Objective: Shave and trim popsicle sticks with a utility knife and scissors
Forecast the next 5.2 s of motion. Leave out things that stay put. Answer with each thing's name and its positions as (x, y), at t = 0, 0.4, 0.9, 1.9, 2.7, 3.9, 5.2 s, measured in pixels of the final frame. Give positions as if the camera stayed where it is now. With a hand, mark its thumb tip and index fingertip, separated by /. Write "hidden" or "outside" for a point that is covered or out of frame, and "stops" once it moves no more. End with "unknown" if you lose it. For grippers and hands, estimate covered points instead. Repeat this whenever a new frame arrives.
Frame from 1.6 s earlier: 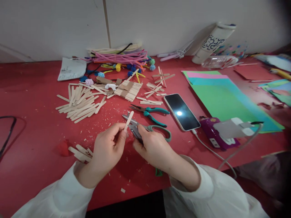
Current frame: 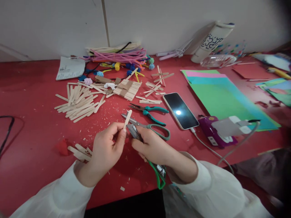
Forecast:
wooden popsicle stick: (127, 119) (127, 118) (132, 121) (136, 128) (133, 118) (128, 117) (114, 89)
green and black utility knife: (146, 153) (152, 154) (146, 133) (147, 134) (147, 131) (154, 134) (141, 116)
left hand: (125, 129)/(126, 131) (124, 127)/(126, 130) (127, 130)/(132, 127) (133, 137)/(140, 140) (129, 131)/(134, 126) (123, 124)/(125, 123) (113, 91)/(112, 91)
right hand: (133, 142)/(133, 142) (133, 142)/(132, 141) (134, 127)/(135, 125) (139, 130)/(139, 133) (135, 126)/(136, 124) (142, 114)/(142, 111) (127, 105)/(128, 102)

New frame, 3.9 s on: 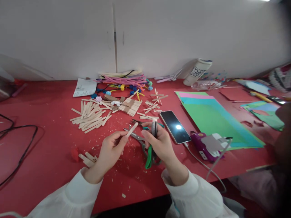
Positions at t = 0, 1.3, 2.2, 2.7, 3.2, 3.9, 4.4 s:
wooden popsicle stick: (132, 130) (121, 107) (133, 115) (134, 120) (133, 113) (129, 109) (130, 110)
green and black utility knife: (152, 144) (142, 129) (142, 127) (143, 127) (150, 127) (146, 132) (146, 134)
left hand: (128, 135)/(129, 135) (121, 109)/(120, 108) (129, 122)/(132, 119) (134, 126)/(136, 124) (134, 117)/(131, 119) (128, 116)/(125, 121) (128, 117)/(127, 120)
right hand: (143, 128)/(143, 126) (131, 120)/(132, 118) (134, 119)/(133, 121) (136, 122)/(138, 125) (146, 109)/(144, 115) (137, 123)/(136, 116) (137, 126)/(132, 117)

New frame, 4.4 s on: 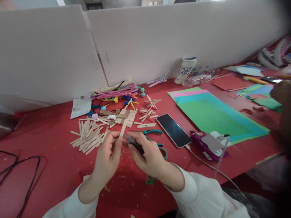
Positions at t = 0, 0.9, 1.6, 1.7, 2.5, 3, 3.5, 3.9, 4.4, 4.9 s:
wooden popsicle stick: (123, 128) (126, 128) (124, 129) (124, 129) (127, 133) (125, 131) (125, 130) (125, 130) (127, 134) (125, 132)
green and black utility knife: (141, 153) (143, 154) (141, 152) (141, 152) (144, 159) (144, 158) (146, 162) (143, 158) (144, 158) (145, 163)
left hand: (121, 137)/(123, 139) (123, 140)/(123, 139) (124, 138)/(123, 139) (124, 138)/(123, 140) (123, 141)/(124, 142) (123, 139)/(122, 143) (124, 140)/(123, 144) (125, 138)/(122, 141) (125, 142)/(122, 145) (124, 141)/(121, 144)
right hand: (132, 145)/(125, 137) (133, 146)/(127, 138) (132, 146)/(128, 138) (132, 146)/(127, 138) (130, 144)/(128, 146) (128, 141)/(129, 147) (127, 140)/(131, 147) (128, 139)/(129, 146) (129, 144)/(128, 145) (126, 140)/(128, 148)

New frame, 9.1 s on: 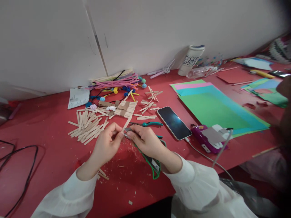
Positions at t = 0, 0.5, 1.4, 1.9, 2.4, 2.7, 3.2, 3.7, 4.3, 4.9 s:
right hand: (128, 132)/(132, 140) (126, 131)/(129, 138) (127, 133)/(128, 140) (125, 130)/(126, 137) (127, 132)/(128, 139) (127, 132)/(128, 139) (128, 134)/(130, 140) (125, 130)/(126, 138) (127, 130)/(130, 137) (128, 132)/(126, 136)

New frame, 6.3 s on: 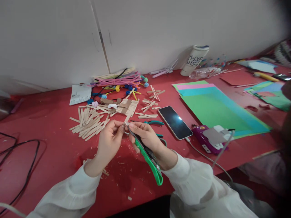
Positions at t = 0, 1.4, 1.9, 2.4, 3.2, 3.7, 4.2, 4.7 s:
wooden popsicle stick: (127, 119) (130, 125) (122, 126) (124, 126) (127, 129) (124, 127) (128, 129) (124, 127)
green and black utility knife: (145, 153) (141, 148) (146, 155) (139, 149) (139, 153) (140, 150) (140, 150) (141, 152)
left hand: (126, 125)/(124, 128) (127, 135)/(129, 135) (122, 134)/(121, 135) (123, 136)/(123, 135) (126, 138)/(126, 139) (123, 136)/(123, 136) (126, 140)/(127, 140) (125, 136)/(123, 136)
right hand: (130, 124)/(128, 131) (128, 129)/(132, 133) (130, 129)/(136, 137) (125, 134)/(125, 135) (129, 136)/(130, 138) (125, 134)/(125, 133) (129, 135)/(132, 139) (125, 132)/(129, 135)

